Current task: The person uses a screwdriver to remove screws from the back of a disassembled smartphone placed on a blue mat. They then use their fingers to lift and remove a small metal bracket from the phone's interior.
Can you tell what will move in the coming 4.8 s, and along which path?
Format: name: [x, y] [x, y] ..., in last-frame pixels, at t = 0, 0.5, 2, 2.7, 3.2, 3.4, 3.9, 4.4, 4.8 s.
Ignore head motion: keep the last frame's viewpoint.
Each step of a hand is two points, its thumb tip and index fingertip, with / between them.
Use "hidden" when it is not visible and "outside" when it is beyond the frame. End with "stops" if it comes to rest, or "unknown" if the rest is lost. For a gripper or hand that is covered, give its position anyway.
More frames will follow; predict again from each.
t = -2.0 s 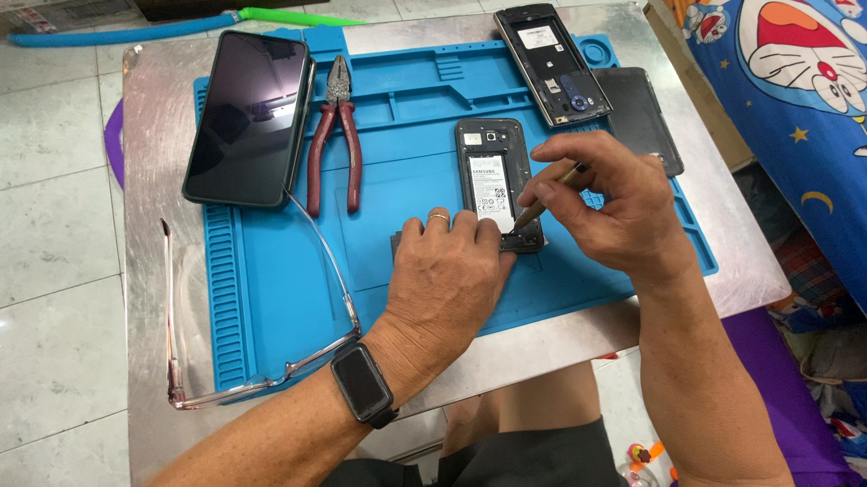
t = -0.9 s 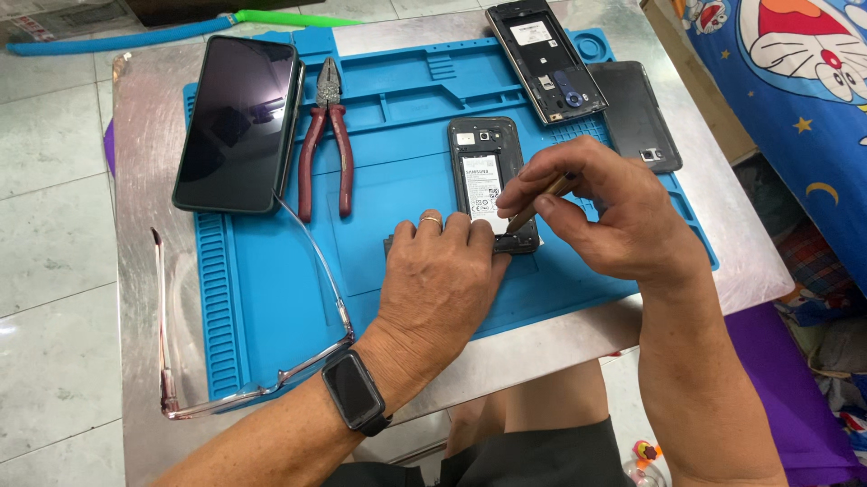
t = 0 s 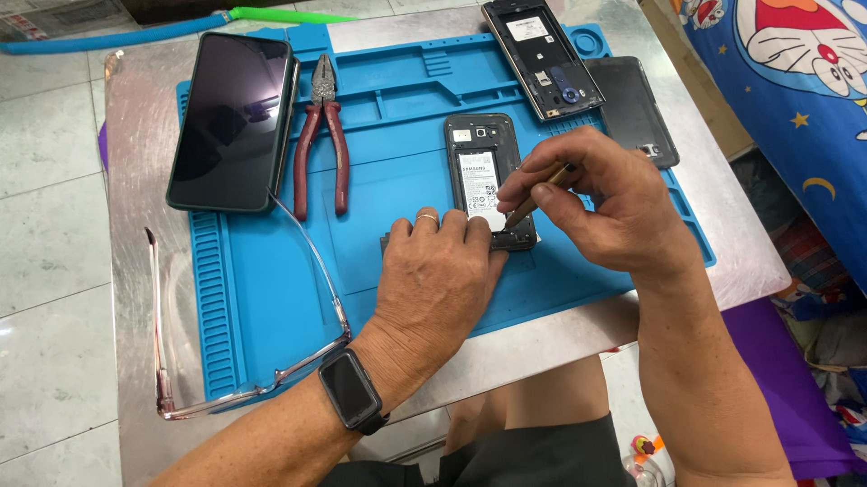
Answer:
small bronze precision screwdriver: [538, 195] [527, 202] [529, 183] [537, 187] [523, 192] [529, 180] [527, 180] [535, 191] [598, 135]
right hand: [536, 185]/[530, 167] [501, 212]/[500, 172] [506, 190]/[515, 140] [524, 171]/[505, 134] [514, 179]/[504, 138] [507, 184]/[508, 131] [515, 175]/[509, 118] [531, 175]/[515, 119] [606, 97]/[609, 39]

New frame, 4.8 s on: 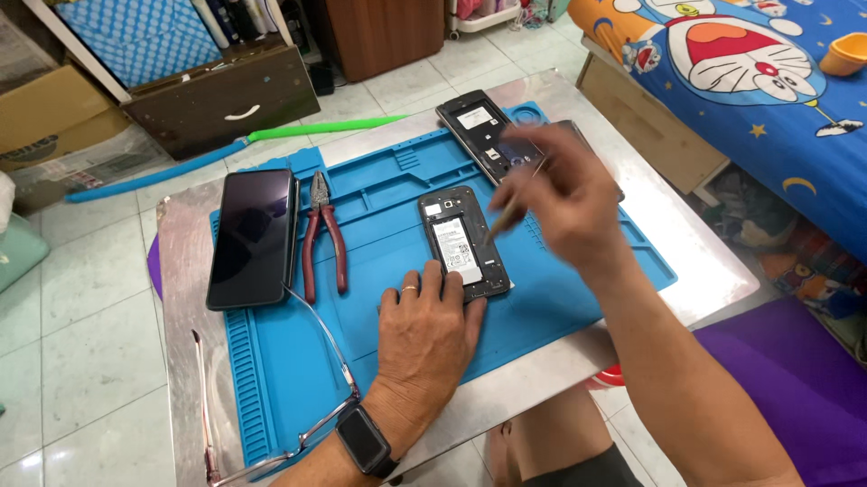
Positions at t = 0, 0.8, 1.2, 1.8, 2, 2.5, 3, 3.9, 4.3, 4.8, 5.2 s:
small bronze precision screwdriver: [516, 202] [468, 158] [466, 162] [457, 165] [459, 163] [458, 165] [456, 167] [447, 165] [445, 166] [440, 165] [443, 153]
right hand: [514, 174]/[504, 136] [474, 123]/[469, 97] [473, 126]/[468, 102] [451, 141]/[440, 116] [453, 138]/[450, 118] [452, 140]/[449, 122] [452, 140]/[448, 127] [446, 150]/[435, 139] [445, 153]/[433, 140] [436, 152]/[423, 140] [443, 130]/[451, 123]

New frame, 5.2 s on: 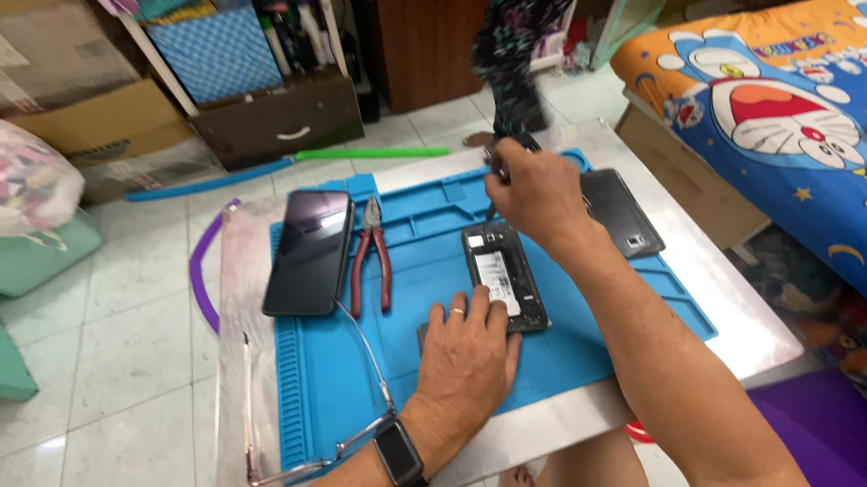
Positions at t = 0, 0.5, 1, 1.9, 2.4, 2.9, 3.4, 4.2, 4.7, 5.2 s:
small bronze precision screwdriver: [494, 193] [480, 205] [491, 207] stops
right hand: [497, 173]/[505, 167] [482, 183]/[473, 160] [479, 184]/[474, 164] [488, 183]/[472, 165] [486, 196]/[465, 167] [490, 196]/[472, 162] [488, 190]/[466, 156] [485, 200]/[472, 157] [487, 192]/[468, 161] [484, 192]/[465, 157]

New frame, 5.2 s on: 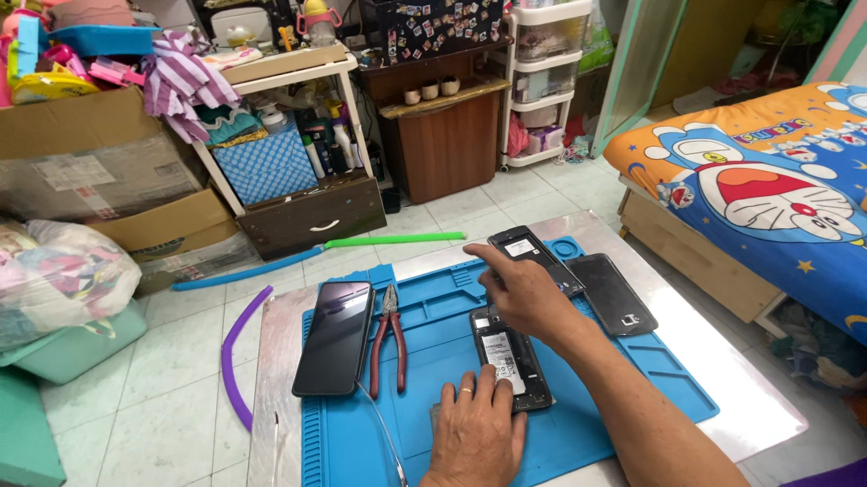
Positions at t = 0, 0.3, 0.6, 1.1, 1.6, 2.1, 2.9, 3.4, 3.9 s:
left hand: [527, 421]/[505, 381] [526, 420]/[507, 381] [533, 428]/[507, 369] [552, 438]/[501, 350] [556, 439]/[501, 352] [565, 448]/[527, 360] [548, 438]/[512, 381] stops
right hand: [487, 279]/[468, 251] [488, 278]/[471, 248] [486, 278]/[469, 248] [499, 278]/[485, 240] [488, 284]/[484, 249] [481, 286]/[473, 253] [492, 279]/[474, 253] [496, 281]/[484, 246] [490, 282]/[470, 262]

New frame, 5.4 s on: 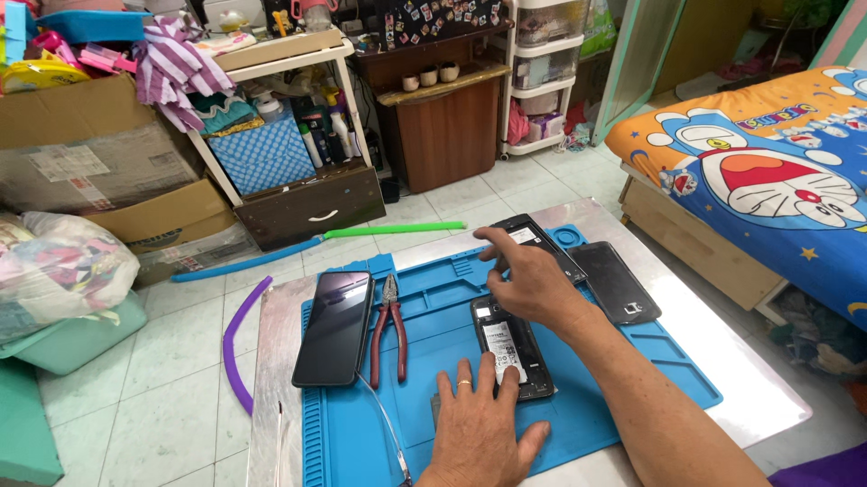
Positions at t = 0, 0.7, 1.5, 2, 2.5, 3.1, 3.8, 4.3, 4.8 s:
right hand: [497, 275]/[476, 236] [484, 268]/[471, 236] [488, 269]/[472, 239] [485, 271]/[471, 242] [483, 264]/[480, 219] [488, 265]/[502, 287] [478, 270]/[485, 286] [477, 271]/[479, 283] [474, 272]/[475, 289]

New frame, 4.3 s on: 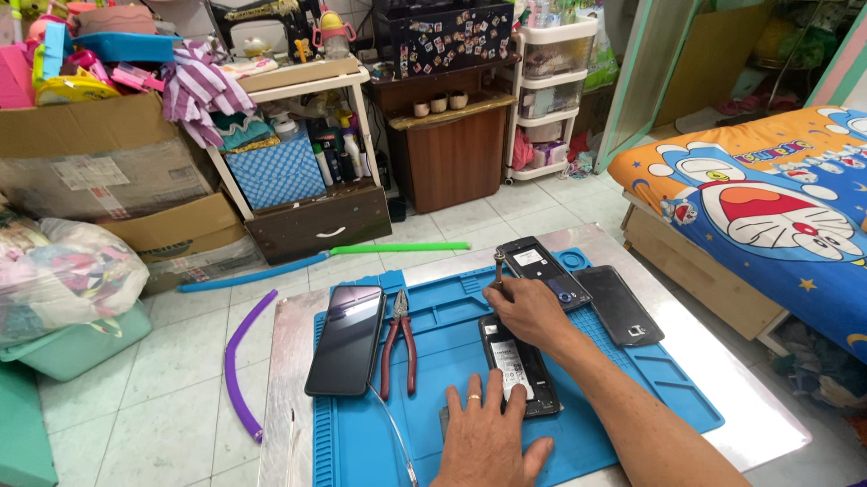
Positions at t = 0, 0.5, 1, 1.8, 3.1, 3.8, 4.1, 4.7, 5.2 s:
small bronze precision screwdriver: [499, 285] [497, 287] [501, 286] [492, 286] [487, 277] [482, 321] [486, 319] [501, 284] [493, 290]
right hand: [487, 288]/[488, 299] [485, 288]/[485, 305] [488, 291]/[482, 300] [483, 297]/[474, 295] [481, 292]/[475, 282] [481, 331]/[486, 315] [490, 327]/[496, 331] [497, 282]/[497, 281] [489, 291]/[485, 291]

